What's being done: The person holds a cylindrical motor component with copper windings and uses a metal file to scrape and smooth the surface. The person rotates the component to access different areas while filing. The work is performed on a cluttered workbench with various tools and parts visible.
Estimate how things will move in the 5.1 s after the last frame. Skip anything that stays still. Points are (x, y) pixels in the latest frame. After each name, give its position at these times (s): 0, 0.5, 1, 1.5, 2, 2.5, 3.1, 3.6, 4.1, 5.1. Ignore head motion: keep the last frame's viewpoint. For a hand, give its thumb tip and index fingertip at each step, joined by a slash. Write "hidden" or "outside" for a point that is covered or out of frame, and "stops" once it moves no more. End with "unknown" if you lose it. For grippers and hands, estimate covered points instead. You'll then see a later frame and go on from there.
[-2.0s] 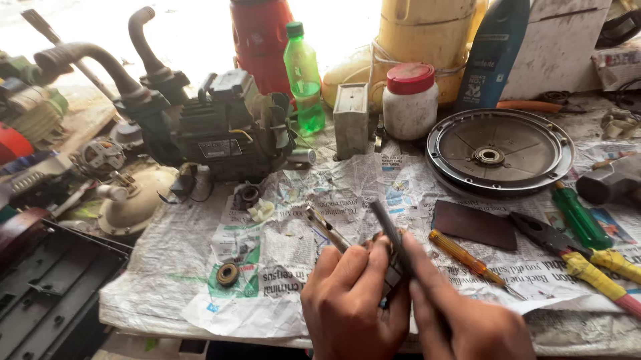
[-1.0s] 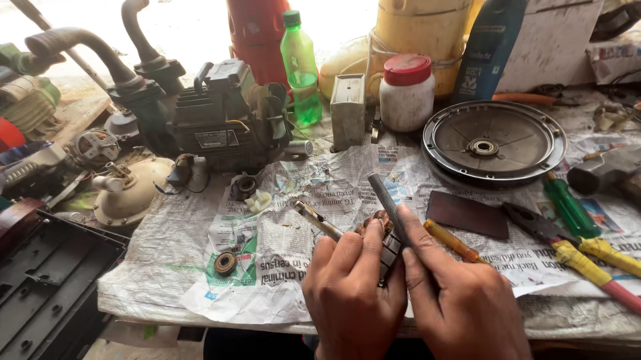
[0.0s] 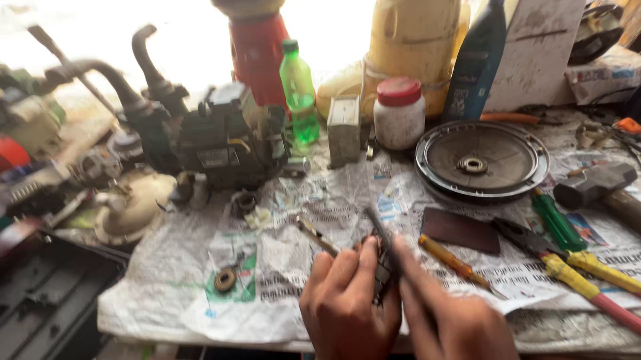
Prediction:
dark metal file: (393, 255) (384, 265) (383, 268) (379, 268) (382, 264) (381, 262) (391, 253) (393, 257) (383, 269) (390, 253)
right hand: (412, 294)/(404, 247) (401, 298)/(394, 253) (400, 294)/(394, 254) (399, 293)/(391, 250) (395, 298)/(387, 252) (397, 292)/(394, 248) (408, 297)/(403, 251) stops

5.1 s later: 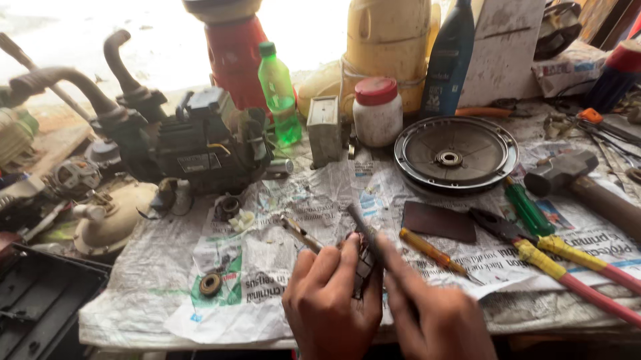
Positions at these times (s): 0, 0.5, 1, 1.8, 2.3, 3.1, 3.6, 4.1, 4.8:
dark metal file: (377, 250) (378, 247) (371, 262) (373, 249) (378, 255) (371, 263) (381, 248) stops

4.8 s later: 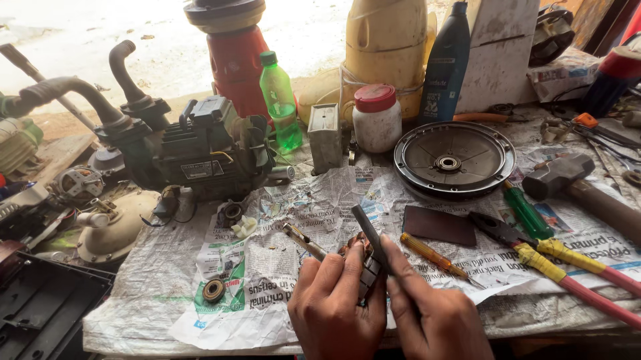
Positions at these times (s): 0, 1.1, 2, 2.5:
dark metal file: (381, 252) (373, 261) (368, 267) (378, 251)
right hand: (400, 299)/(397, 258) (387, 296)/(384, 251) (392, 305)/(383, 256) (395, 302)/(393, 255)

